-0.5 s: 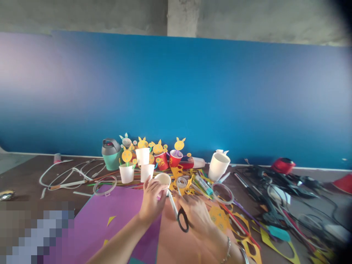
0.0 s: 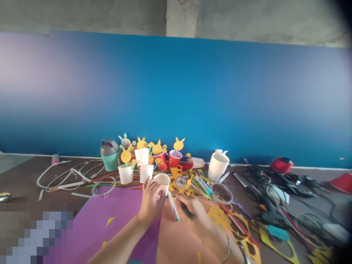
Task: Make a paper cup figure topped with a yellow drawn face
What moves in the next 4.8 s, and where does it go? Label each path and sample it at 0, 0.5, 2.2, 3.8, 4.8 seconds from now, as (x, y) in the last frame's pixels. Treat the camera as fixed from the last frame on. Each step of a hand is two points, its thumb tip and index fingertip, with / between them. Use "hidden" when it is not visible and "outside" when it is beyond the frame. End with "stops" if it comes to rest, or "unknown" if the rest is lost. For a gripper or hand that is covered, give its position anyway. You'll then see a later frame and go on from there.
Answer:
black-handled scissors: hidden hidden (192, 196) (186, 207) (186, 207)
left hand: (165, 189)/(168, 189) (163, 189)/(168, 189) (161, 184)/(158, 176) stops

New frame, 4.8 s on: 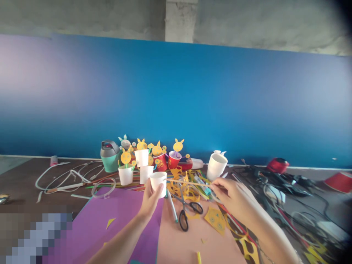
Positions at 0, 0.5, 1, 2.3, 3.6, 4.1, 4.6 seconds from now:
white paper cup: (158, 183) (158, 182) (159, 184) (166, 187) stops
wooden chopsticks: (193, 183) (190, 186) (188, 188) (195, 188) (190, 189) stops
left hand: (162, 184)/(160, 176) (162, 183)/(159, 175) (165, 186)/(161, 177) (168, 192)/(165, 178) (168, 192)/(167, 180) stops
right hand: (213, 185)/(213, 192) (209, 191)/(209, 197) (208, 192)/(210, 202) (208, 190)/(204, 190) (205, 193)/(201, 192) (201, 191)/(198, 193) (190, 193)/(194, 195)

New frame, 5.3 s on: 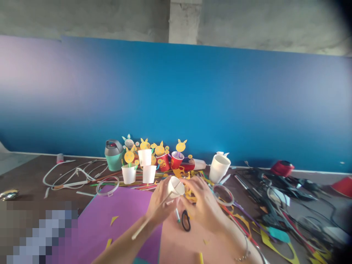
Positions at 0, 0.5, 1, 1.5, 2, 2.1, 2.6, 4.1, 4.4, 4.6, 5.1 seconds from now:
white paper cup: (175, 188) (166, 182) (169, 184) (171, 186) (170, 187) (169, 186) (170, 187) hidden (160, 179) stops
wooden chopsticks: (154, 214) (183, 192) (183, 178) (183, 182) (180, 184) (180, 182) (179, 184) (167, 228) (177, 213) (185, 204) (185, 205)
left hand: (176, 196)/(172, 178) (168, 186)/(161, 173) (171, 190)/(166, 176) (174, 193)/(170, 177) stops
right hand: (184, 195)/(179, 183) (179, 196)/(173, 198) (196, 176)/(189, 177) (192, 179)/(184, 180) (187, 183)/(180, 183) (187, 181)/(183, 181) (184, 183)/(184, 181) (166, 205)/(161, 206) (170, 198)/(162, 193) (175, 194)/(166, 189) (175, 195)/(168, 189)

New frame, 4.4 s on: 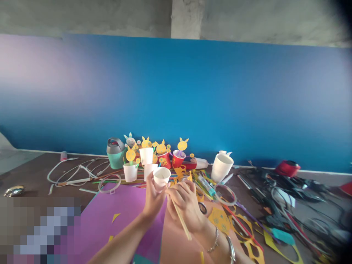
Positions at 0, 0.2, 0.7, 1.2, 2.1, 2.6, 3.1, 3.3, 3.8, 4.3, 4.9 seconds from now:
wooden chopsticks: (178, 213) (186, 204) (186, 205) (186, 204) (186, 205) (186, 206) (186, 206) (186, 206) (190, 205) (192, 202) (191, 198)
left hand: (167, 184)/(156, 172) (168, 185)/(159, 174) (167, 183)/(161, 176) (167, 183)/(161, 175) (168, 183)/(161, 175) (168, 183)/(162, 176) (168, 183)/(162, 177) (168, 184)/(162, 176) (169, 185)/(163, 175) (169, 185)/(163, 175) (170, 185)/(165, 177)
right hand: (171, 197)/(164, 192) (176, 193)/(167, 188) (177, 194)/(169, 189) (177, 194)/(169, 189) (176, 195)/(169, 190) (177, 195)/(169, 189) (177, 195)/(169, 189) (176, 195)/(169, 188) (178, 194)/(171, 187) (179, 192)/(173, 187) (177, 189)/(173, 186)

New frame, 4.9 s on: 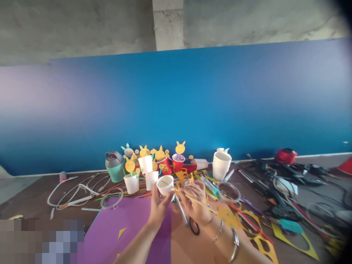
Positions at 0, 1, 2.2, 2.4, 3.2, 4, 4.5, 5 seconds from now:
white paper cup: (166, 186) (165, 186) (164, 186) (165, 186) (166, 186) (165, 186) (164, 186) (171, 190)
black-handled scissors: (193, 223) (193, 223) (193, 223) (193, 223) (193, 223) (193, 223) (192, 208) (184, 199)
wooden chopsticks: (195, 201) (192, 209) (190, 213) (190, 212) (193, 213) (206, 181) hidden hidden
left hand: (172, 191)/(167, 183) (172, 191)/(167, 183) (172, 191)/(167, 184) (172, 191)/(167, 183) (173, 191)/(167, 181) (173, 191)/(166, 183) (172, 191)/(165, 182) (179, 196)/(172, 182)
right hand: (180, 194)/(175, 191) (179, 198)/(172, 193) (178, 200)/(170, 193) (178, 199)/(170, 194) (179, 200)/(173, 196) (208, 184)/(212, 188) (201, 207)/(187, 190) (190, 194)/(178, 182)

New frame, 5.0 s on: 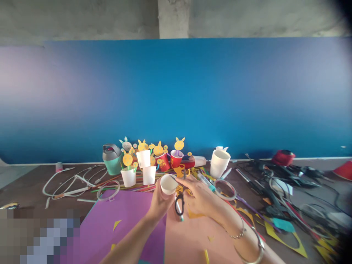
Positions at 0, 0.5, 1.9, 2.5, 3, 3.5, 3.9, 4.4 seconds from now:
white paper cup: (168, 186) (172, 188) (165, 182) (166, 182) (163, 181) (162, 181) (166, 182) (167, 185)
black-handled scissors: (181, 196) (181, 198) (189, 206) stops
wooden chopsticks: hidden hidden (216, 206) (216, 206) (196, 194) (195, 199) (202, 163) (194, 194)
left hand: (175, 192)/(169, 178) (176, 194)/(172, 178) (171, 188)/(163, 176) (172, 188)/(164, 176) (169, 186)/(162, 176) (169, 185)/(162, 176) (172, 189)/(165, 177) (174, 192)/(167, 178)
right hand: (187, 191)/(175, 178) (185, 189)/(175, 185) (209, 186)/(207, 188) (211, 211)/(209, 197) (208, 202)/(208, 203) (205, 206)/(205, 208) (196, 174)/(196, 176) (182, 187)/(176, 188)

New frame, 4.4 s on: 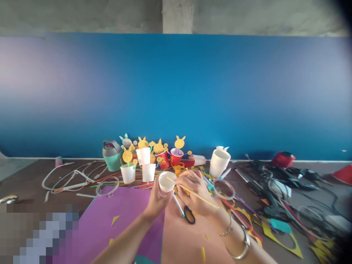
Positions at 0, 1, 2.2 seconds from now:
wooden chopsticks: (193, 193) (190, 203) (187, 207)
right hand: (181, 186)/(176, 187) (177, 188)/(168, 185) (176, 191)/(169, 191)

